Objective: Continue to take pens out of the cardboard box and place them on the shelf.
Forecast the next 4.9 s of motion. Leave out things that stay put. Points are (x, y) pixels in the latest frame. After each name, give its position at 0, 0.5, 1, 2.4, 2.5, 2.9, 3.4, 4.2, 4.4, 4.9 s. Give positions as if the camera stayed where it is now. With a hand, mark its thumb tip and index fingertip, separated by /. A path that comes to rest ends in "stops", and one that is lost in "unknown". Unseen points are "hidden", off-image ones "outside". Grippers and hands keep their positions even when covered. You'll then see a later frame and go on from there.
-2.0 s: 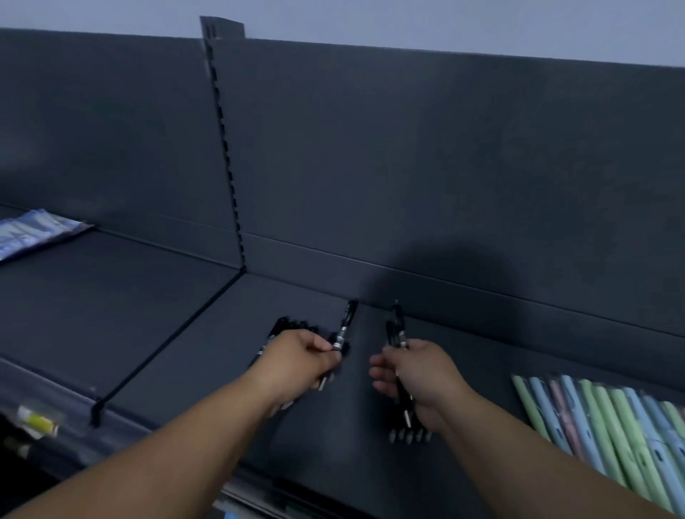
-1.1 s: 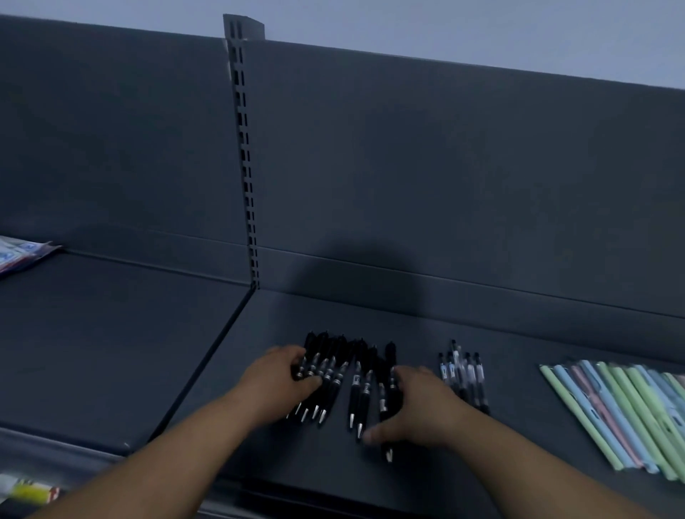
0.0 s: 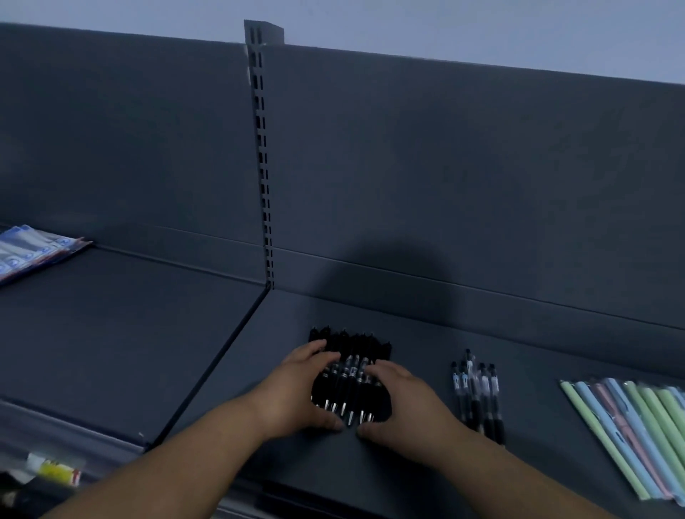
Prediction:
left hand: (344, 424)/(340, 344) outside/(202, 478) outside outside outside outside outside outside outside outside
right hand: (353, 427)/(359, 359) (312, 490)/(301, 422) outside outside outside outside outside outside outside outside

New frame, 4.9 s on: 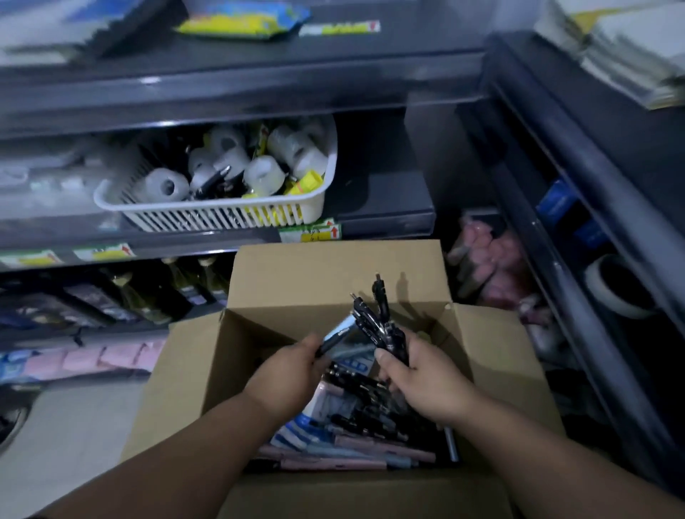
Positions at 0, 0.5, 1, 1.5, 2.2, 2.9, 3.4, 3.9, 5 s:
handful of black pens: (385, 332) (629, 492) hidden hidden hidden hidden hidden hidden hidden
light blue pens: (338, 334) (468, 402) hidden hidden hidden hidden hidden hidden hidden
black retractable pen: (331, 342) (448, 367) hidden hidden hidden hidden hidden hidden hidden
left hand: (331, 351)/(327, 349) (485, 377)/(492, 379) unknown
right hand: (372, 348)/(375, 350) (562, 444)/(570, 483) unknown

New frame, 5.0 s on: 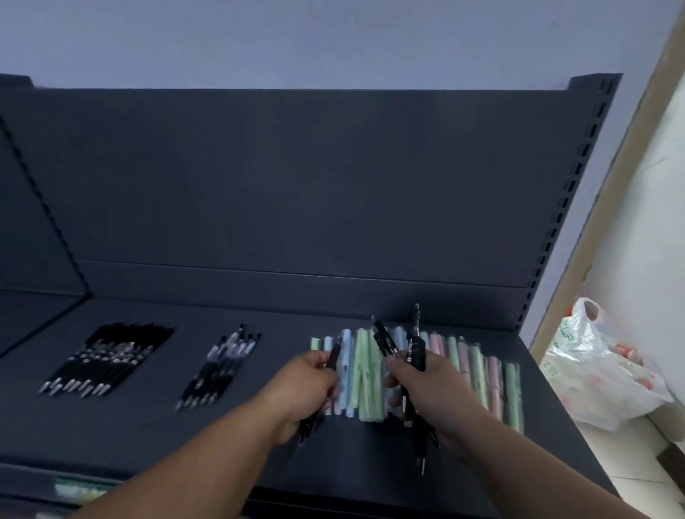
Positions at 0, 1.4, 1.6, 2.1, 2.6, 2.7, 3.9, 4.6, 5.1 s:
row of black pens: (107, 358) (94, 351) (95, 351) (82, 366) (114, 357) (107, 357) (102, 351) (91, 350) (87, 349)
handful of black pens: (411, 375) (160, 366) (161, 364) (128, 352) (143, 354) (139, 355) (169, 366) hidden hidden
black retractable pen: (322, 385) (69, 345) (72, 344) hidden hidden hidden hidden hidden hidden
left hand: (334, 376)/(346, 367) (100, 371)/(107, 339) (99, 370)/(107, 340) (89, 318)/(94, 332) (87, 340)/(92, 331) (88, 340)/(93, 325) (96, 386)/(118, 335) (87, 394)/(123, 342) (86, 384)/(112, 340)
right hand: (388, 356)/(387, 371) (144, 355)/(148, 355) (148, 354)/(155, 343) (107, 340)/(102, 339) (131, 341)/(128, 337) (128, 336)/(122, 341) (156, 336)/(170, 330) (83, 415)/(150, 331) (94, 399)/(131, 341)

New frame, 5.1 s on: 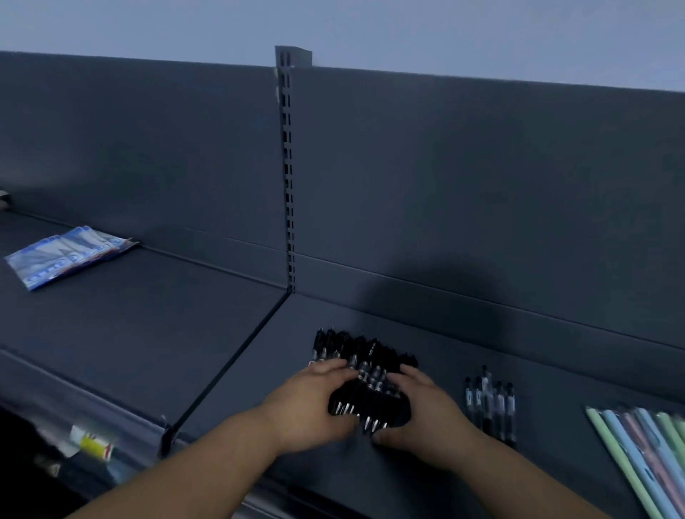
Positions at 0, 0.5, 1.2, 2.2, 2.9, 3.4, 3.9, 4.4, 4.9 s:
left hand: (358, 416)/(360, 361) outside/(203, 513) unknown
right hand: (368, 438)/(378, 366) (311, 502)/(304, 435) outside outside outside outside outside outside outside

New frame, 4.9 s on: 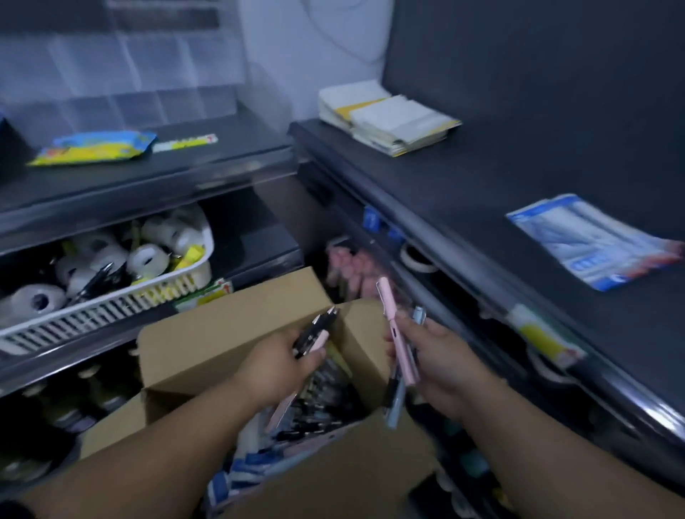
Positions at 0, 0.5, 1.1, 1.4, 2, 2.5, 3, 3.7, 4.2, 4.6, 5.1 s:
pair of black pens: (311, 337) outside hidden hidden hidden hidden hidden hidden hidden hidden hidden
pink pen in clear sleeve: (298, 380) outside hidden hidden hidden hidden hidden hidden hidden hidden hidden
pink pen: (396, 332) outside hidden hidden hidden hidden outside outside outside hidden hidden
light blue pen in clear sleeve: (406, 369) outside hidden hidden hidden hidden hidden hidden hidden hidden hidden
black gel pen with clear barrel: (393, 383) outside hidden hidden hidden hidden hidden hidden hidden hidden hidden
left hand: (323, 347)/(317, 342) outside unknown
right hand: (394, 313)/(385, 324) outside unknown

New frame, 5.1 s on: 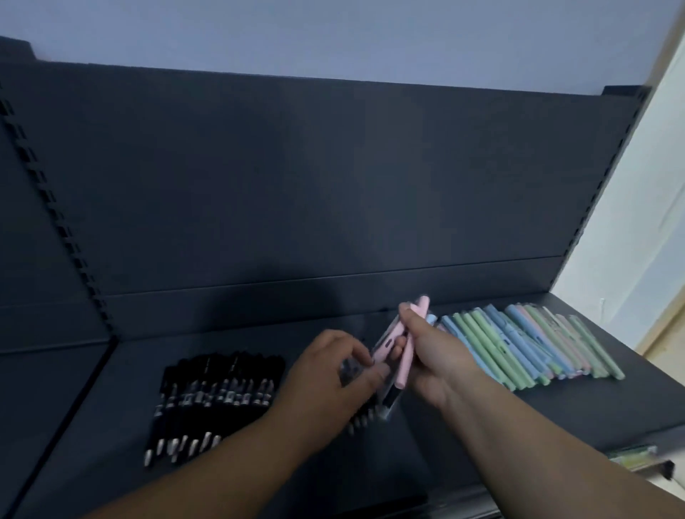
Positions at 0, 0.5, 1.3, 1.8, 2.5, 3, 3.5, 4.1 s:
pink pen in clear sleeve: (387, 342) (427, 333) (424, 350) (394, 387) (460, 304) (487, 349) (486, 353) (495, 331)
pink pen: (412, 342) (454, 321) (442, 330) (413, 361) (518, 345) (546, 333) (527, 334) (534, 341)
light blue pen in clear sleeve: (408, 364) (449, 347) (445, 354) (422, 387) (522, 381) (566, 357) (560, 350) (542, 334)
black gel pen with clear barrel: (398, 380) (421, 367) (326, 354) (335, 384) hidden hidden hidden hidden
left hand: (387, 374)/(371, 370) (420, 378)/(421, 372) (328, 361)/(331, 346) (347, 401)/(341, 375) (457, 308)/(464, 307) (482, 330)/(463, 322) (482, 340)/(463, 323) (557, 390)/(512, 326)
right hand: (395, 305)/(396, 323) (449, 292)/(442, 307) (428, 300)/(426, 305) (393, 331)/(392, 347) (481, 316)/(487, 330) (534, 312)/(521, 320) (524, 313)/(530, 322) (546, 370)/(508, 298)

